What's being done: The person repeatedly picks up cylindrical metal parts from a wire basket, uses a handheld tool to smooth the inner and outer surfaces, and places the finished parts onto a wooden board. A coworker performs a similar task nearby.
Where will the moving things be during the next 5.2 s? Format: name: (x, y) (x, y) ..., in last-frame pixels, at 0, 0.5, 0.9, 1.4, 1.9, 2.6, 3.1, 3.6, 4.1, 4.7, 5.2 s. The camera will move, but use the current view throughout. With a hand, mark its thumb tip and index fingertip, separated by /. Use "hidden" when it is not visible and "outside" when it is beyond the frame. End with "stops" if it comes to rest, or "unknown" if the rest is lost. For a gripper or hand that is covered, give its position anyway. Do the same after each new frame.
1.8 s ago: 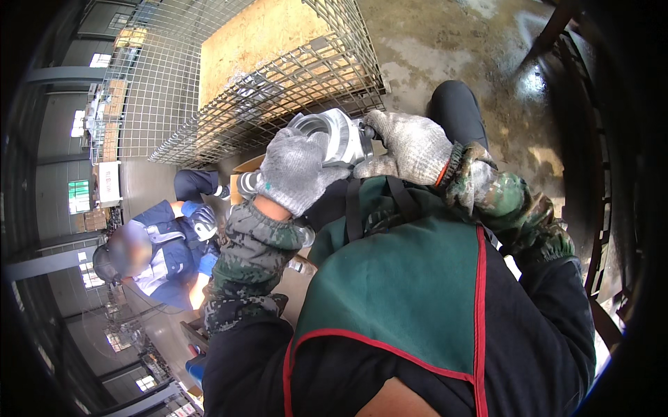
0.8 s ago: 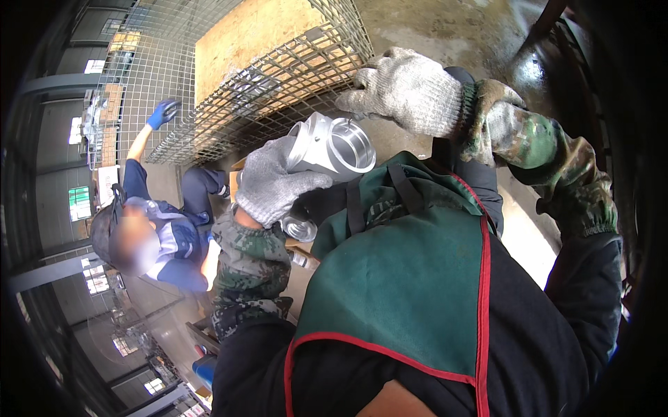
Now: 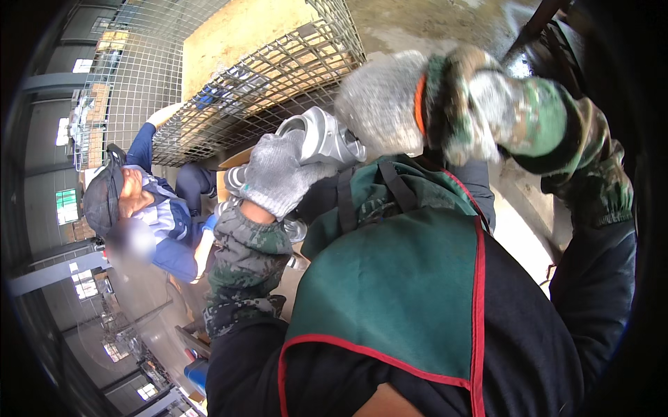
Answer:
cast aluminium pipe housing: (318, 141) (344, 134) (338, 143) (347, 161) (341, 164) (340, 114) (333, 85) (346, 102) (345, 110) (352, 118) (348, 128)
handheld deburring tool: (387, 110) (389, 120) (374, 98) (372, 117) (367, 118) (386, 94) (377, 78) (373, 78) (368, 97) (383, 115) (386, 112)
left hand: (345, 163)/(333, 137) (340, 169)/(335, 135) (321, 170)/(327, 138) (323, 184)/(333, 150) (321, 178)/(331, 145) (335, 137)/(326, 106) (344, 101)/(313, 81) (356, 113)/(339, 104) (362, 119)/(348, 111) (360, 126)/(349, 125) (339, 119)/(339, 119)
right hand: (394, 123)/(398, 118) (401, 132)/(390, 125) (397, 143)/(373, 94) (403, 168)/(369, 104) (396, 171)/(368, 108) (375, 124)/(382, 95) (360, 85)/(375, 83) (375, 103)/(372, 73) (377, 121)/(370, 92) (380, 135)/(382, 107) (390, 134)/(387, 103)

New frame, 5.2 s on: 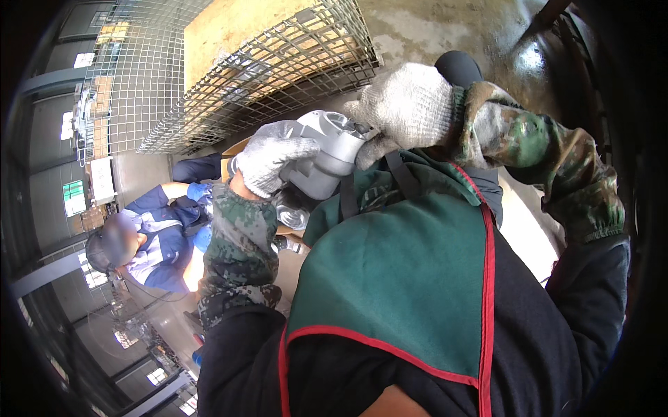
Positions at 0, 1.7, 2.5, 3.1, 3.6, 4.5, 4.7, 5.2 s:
cast aluminium pipe housing: (324, 153) (290, 87) (303, 107) (284, 137) (248, 213) (237, 201) stops
handheld deburring tool: (365, 129) (369, 88) (345, 110) (332, 122) (365, 106) (282, 58) (183, 36) (232, 60)
left hand: (311, 144)/(313, 142) (279, 106)/(261, 87) (282, 128)/(269, 100) (265, 155)/(253, 134) (238, 213)/(230, 207) (205, 108)/(189, 113) (252, 95)/(251, 98) (288, 82)/(279, 81)
right hand: (373, 156)/(367, 117) (365, 113)/(360, 81) (364, 118)/(353, 100) (343, 130)/(340, 123) (366, 114)/(368, 111) (281, 65)/(283, 65) (184, 44)/(193, 39) (239, 57)/(238, 57)

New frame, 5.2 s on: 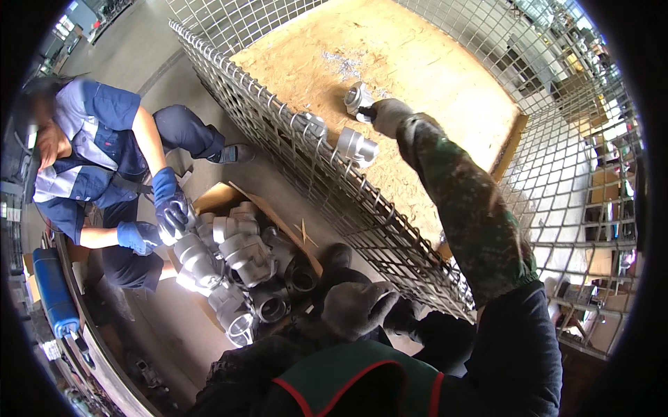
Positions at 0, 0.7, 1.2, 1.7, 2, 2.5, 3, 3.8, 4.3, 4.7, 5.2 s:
cast aluminium pipe housing: (357, 147) (393, 146) (410, 358) (393, 397) outside (390, 416) outside outside outside outside outside
handheld deburring tool: (367, 112) (395, 117) (453, 323) outside outside outside (420, 414) outside outside outside outside
left hand: (391, 300)/(389, 289) (393, 305)/(391, 299) (373, 333)/(337, 284) (393, 385)/(373, 356) outside/(371, 391) (409, 409)/(373, 381) outside/(381, 401) outside outside (375, 406)/(357, 399) (380, 416)/(365, 414)
right hand: (376, 124)/(373, 118) (399, 139)/(400, 131) (431, 345)/(448, 325) outside outside outside outside/(448, 405) outside outside outside outside

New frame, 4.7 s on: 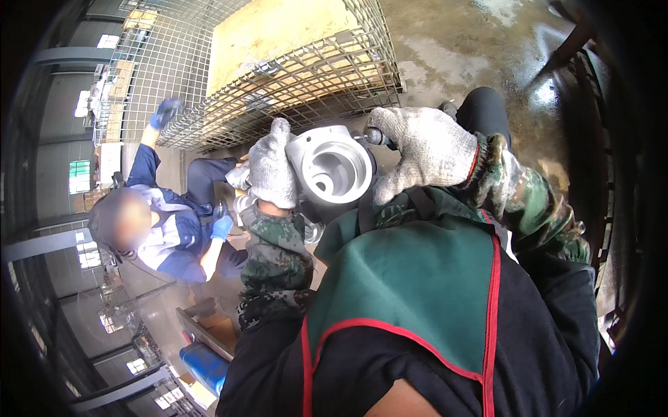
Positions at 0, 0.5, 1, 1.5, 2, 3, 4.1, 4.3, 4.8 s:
cast aluminium pipe housing: (330, 167) (335, 182) (334, 168) (338, 160) (350, 157) (351, 145) (346, 169) (347, 175) (351, 186)
handheld deburring tool: (376, 137) (368, 150) (382, 148) (391, 147) (400, 138) (383, 127) (389, 152) (389, 154) (397, 170)
left hand: (278, 121)/(292, 140) (294, 126)/(308, 144) (291, 126)/(309, 135) (283, 136)/(301, 141) (349, 197)/(329, 152) (361, 164)/(334, 152) (341, 164)/(337, 156) (331, 166)/(341, 148) (326, 173)/(348, 151)
right hand: (379, 189)/(375, 136) (377, 212)/(366, 140) (369, 193)/(380, 146) (374, 184)/(393, 147) (386, 183)/(395, 140) (379, 160)/(389, 128) (393, 175)/(394, 145) (395, 176)/(393, 143) (401, 188)/(399, 157)

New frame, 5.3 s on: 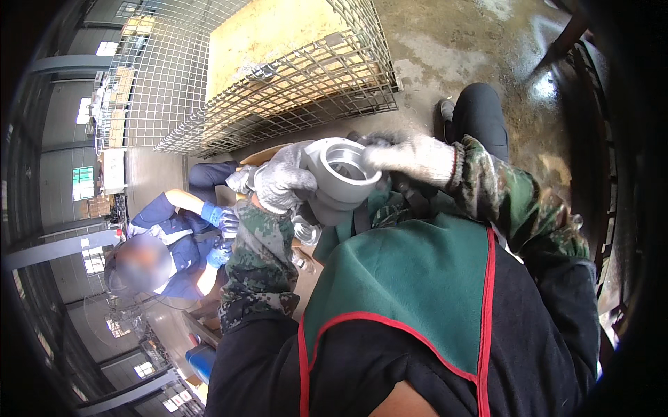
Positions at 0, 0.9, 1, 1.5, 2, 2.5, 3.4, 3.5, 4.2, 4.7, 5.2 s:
cast aluminium pipe housing: (339, 177) (332, 147) (334, 150) (349, 161) (324, 170) (247, 190) (241, 179) stops
cast aluminium pipe housing: (264, 72) (264, 72) (264, 72) (264, 72) (264, 72) (264, 72) (264, 72) (264, 72) (258, 70) (245, 40) (226, 83)
handheld deburring tool: (360, 139) (381, 130) (378, 136) (377, 161) (389, 165) (392, 137) (237, 46) (245, 50) (238, 39) (233, 32) (202, 70)
left hand: (313, 184)/(335, 149) (312, 164)/(304, 138) (313, 168)/(306, 140) (319, 181)/(321, 148) (292, 196)/(290, 169) (245, 197)/(241, 197) (316, 116)/(306, 111) (313, 112)/(302, 107) (310, 105)/(302, 99) (316, 111)/(314, 110) (273, 143)/(273, 138)
right hand: (367, 157)/(364, 156) (388, 144)/(380, 127) (387, 147)/(377, 129) (396, 163)/(396, 156) (391, 167)/(384, 161) (389, 144)/(394, 145) (240, 55)/(243, 48) (248, 59)/(250, 52) (266, 76)/(263, 72) (236, 46)/(239, 40) (209, 87)/(206, 80)

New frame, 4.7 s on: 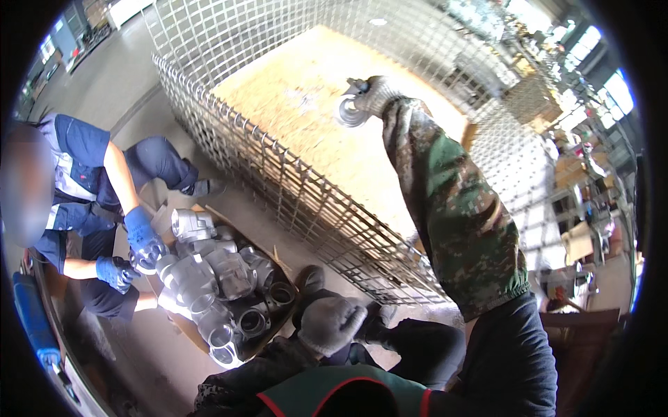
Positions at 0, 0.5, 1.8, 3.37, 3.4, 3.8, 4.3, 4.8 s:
cast aluminium pipe housing: (354, 108) (407, 318) (325, 390) (336, 412) (328, 414) (328, 399) (121, 346) outside
handheld deburring tool: (358, 84) (426, 284) (442, 416) (406, 414) (402, 415) outside (390, 408) outside
left hand: (359, 310)/(356, 303) (302, 325)/(296, 303) (251, 365)/(279, 364) (296, 408)/(305, 399) (294, 411)/(303, 401) (281, 400)/(277, 364) (69, 338)/(86, 328) outside/(181, 408)
right hand: (342, 102)/(348, 96) (395, 321)/(393, 280) outside/(449, 410) (419, 415)/(429, 398) outside/(423, 402) outside/(385, 415) outside/(375, 403) outside

